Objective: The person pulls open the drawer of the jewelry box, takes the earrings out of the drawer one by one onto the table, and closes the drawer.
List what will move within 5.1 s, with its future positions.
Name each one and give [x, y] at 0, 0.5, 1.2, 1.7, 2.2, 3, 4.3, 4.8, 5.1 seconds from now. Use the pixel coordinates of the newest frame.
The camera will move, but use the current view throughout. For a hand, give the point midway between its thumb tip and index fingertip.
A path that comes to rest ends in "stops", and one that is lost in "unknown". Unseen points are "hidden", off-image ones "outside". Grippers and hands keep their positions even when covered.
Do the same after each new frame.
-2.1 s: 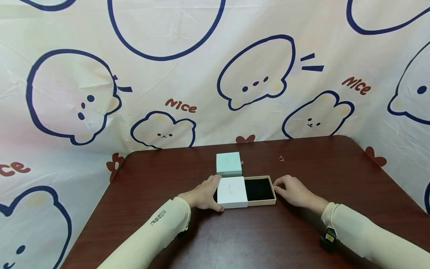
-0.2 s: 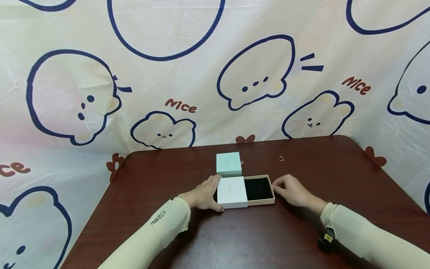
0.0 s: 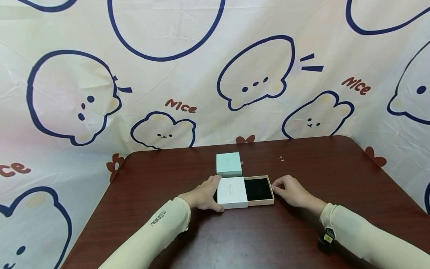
right hand: [268, 189] [266, 190] [265, 190] [265, 190] [263, 190] [262, 190] [260, 190] stops

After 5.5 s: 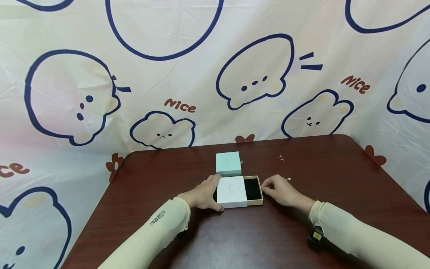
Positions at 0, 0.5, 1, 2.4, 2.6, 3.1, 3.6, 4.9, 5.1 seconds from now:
right hand: [258, 190] [257, 190] [256, 190] [252, 190] [251, 190] [250, 190] [249, 191] [245, 191] [244, 191]

